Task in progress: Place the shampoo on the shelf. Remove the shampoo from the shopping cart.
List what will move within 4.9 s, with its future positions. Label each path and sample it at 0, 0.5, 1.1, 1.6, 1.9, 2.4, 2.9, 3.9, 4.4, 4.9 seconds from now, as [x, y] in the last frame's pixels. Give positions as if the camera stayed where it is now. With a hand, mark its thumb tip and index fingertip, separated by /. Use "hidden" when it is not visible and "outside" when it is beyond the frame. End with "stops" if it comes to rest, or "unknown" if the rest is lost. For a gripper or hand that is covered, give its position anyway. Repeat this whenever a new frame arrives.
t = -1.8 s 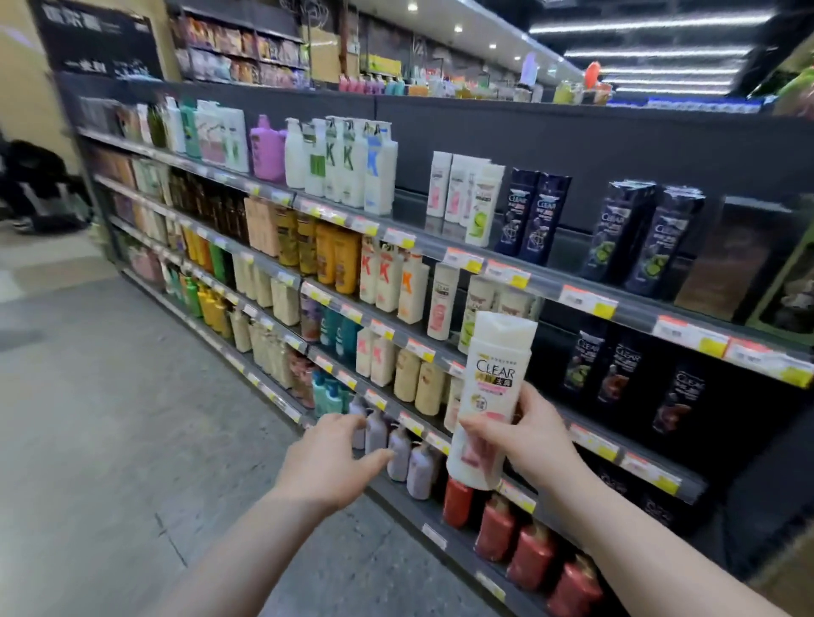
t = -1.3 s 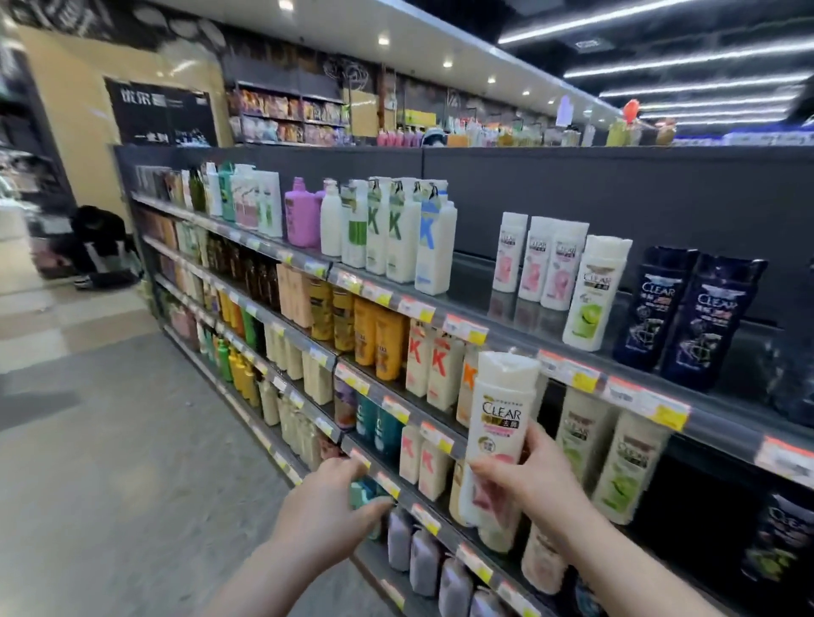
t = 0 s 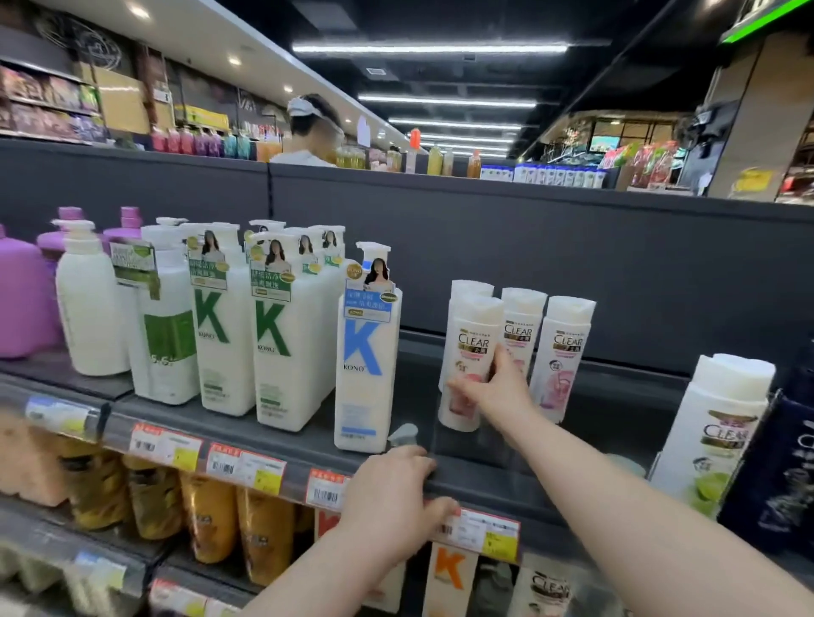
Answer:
left hand: [460, 490]/[442, 449] [457, 478]/[443, 441] [452, 475]/[443, 440] [455, 484]/[445, 441] [459, 499]/[451, 453] outside unknown
right hand: [445, 380]/[467, 349] [443, 392]/[470, 373] [440, 395]/[466, 375] [453, 417]/[482, 383] [492, 480]/[525, 446] outside unknown

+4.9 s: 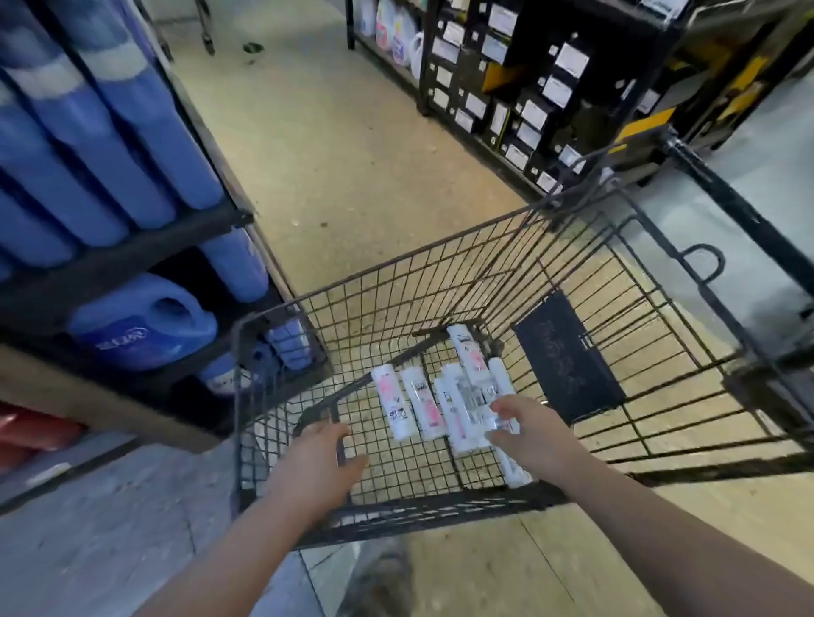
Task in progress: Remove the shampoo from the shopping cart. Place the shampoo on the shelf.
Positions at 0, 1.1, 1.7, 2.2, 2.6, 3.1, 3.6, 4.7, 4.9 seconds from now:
white and pink Clear shampoo bottle: [422, 402] [422, 400] [421, 392] [407, 331] [255, 379] hidden hidden hidden hidden
left hand: [368, 451]/[347, 422] [380, 400]/[362, 395] [372, 404]/[352, 398] [355, 395]/[321, 392] [191, 565]/[129, 564] unknown
right hand: [484, 429]/[487, 401] [417, 397]/[425, 389] [411, 391]/[418, 386] [390, 342]/[385, 314] [238, 403]/[223, 362] unknown

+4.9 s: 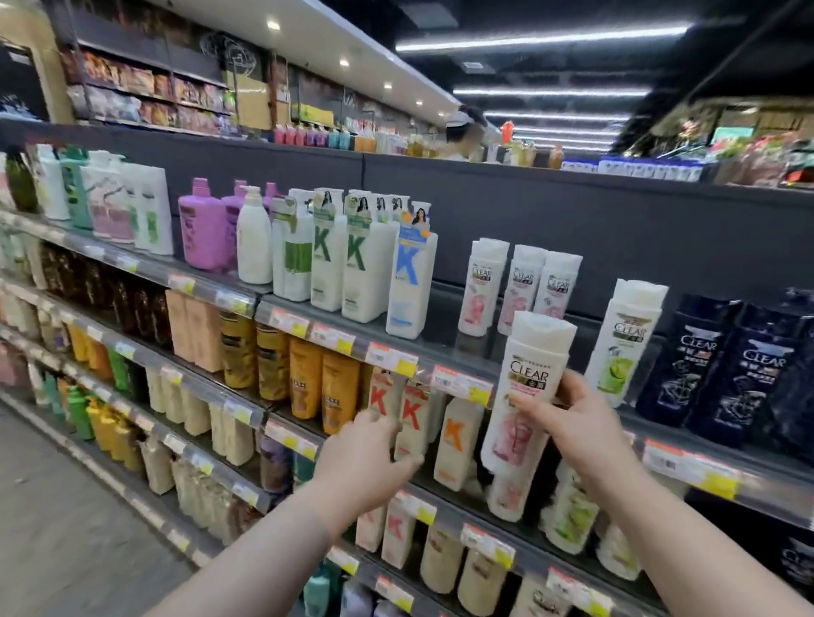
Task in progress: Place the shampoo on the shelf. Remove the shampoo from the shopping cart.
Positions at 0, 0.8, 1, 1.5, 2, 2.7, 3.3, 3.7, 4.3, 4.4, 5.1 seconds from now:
white and pink Clear shampoo bottle: [525, 393] [513, 302] [514, 303] [513, 298] stops
left hand: [425, 446]/[403, 415] [481, 351]/[471, 333] [481, 353]/[472, 339] [476, 350]/[472, 339] [475, 350]/[472, 339] [482, 346]/[484, 333] [649, 580]/[661, 549] outside unknown
right hand: [509, 396]/[520, 369] [505, 301]/[514, 288] [499, 322]/[518, 307] [498, 321]/[518, 310] [499, 322]/[518, 311] [500, 349]/[526, 336] outside unknown

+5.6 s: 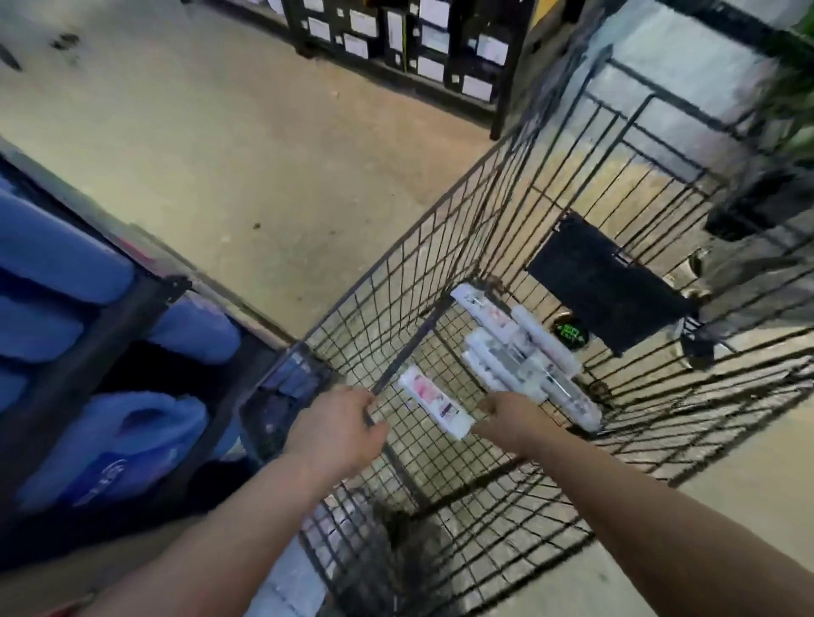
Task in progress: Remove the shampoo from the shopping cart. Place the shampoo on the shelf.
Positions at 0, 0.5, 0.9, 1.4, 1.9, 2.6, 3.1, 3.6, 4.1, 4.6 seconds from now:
white and pink Clear shampoo bottle: [436, 402] [436, 402] [441, 400] [453, 406] [418, 356] hidden hidden hidden hidden hidden
left hand: [393, 414]/[375, 392] [392, 389]/[380, 371] [362, 377]/[349, 341] [363, 378]/[350, 343] [345, 383]/[330, 344] outside unknown
right hand: [472, 424]/[478, 404] [409, 406]/[416, 422] [448, 386]/[434, 403] [430, 405]/[445, 411] [386, 372]/[409, 348] outside unknown

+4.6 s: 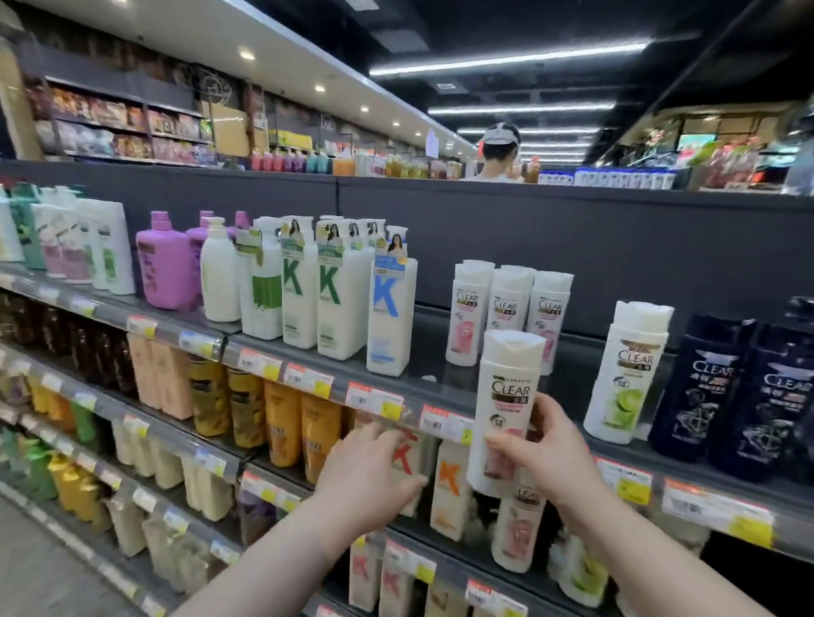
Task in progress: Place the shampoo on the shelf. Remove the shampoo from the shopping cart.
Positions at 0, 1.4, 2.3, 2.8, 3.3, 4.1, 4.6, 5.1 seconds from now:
white and pink Clear shampoo bottle: [505, 412] [551, 336] [540, 331] stops
left hand: [430, 467]/[409, 423] [476, 404]/[472, 374] [480, 402]/[476, 363] outside unknown
right hand: [485, 434]/[504, 397] [527, 370]/[554, 351] [519, 423]/[547, 392] outside unknown

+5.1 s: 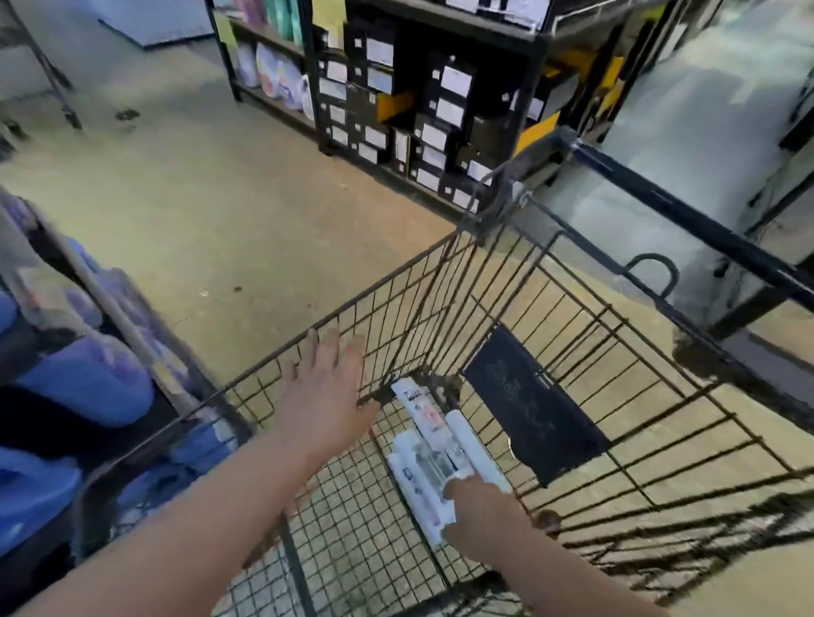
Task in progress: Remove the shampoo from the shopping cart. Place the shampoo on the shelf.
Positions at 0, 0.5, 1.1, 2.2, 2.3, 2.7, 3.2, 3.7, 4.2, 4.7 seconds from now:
white and pink Clear shampoo bottle: [426, 468] [426, 468] [424, 476] [416, 398] [404, 412] outside hidden hidden hidden hidden
left hand: [377, 393]/[356, 322] [361, 324]/[340, 304] [359, 329]/[339, 301] [308, 411]/[277, 365] [272, 449]/[229, 391] outside unknown
right hand: [448, 519]/[447, 494] [419, 489]/[434, 456] [416, 483]/[426, 456] [388, 429]/[400, 386] [369, 452]/[377, 395] outside unknown

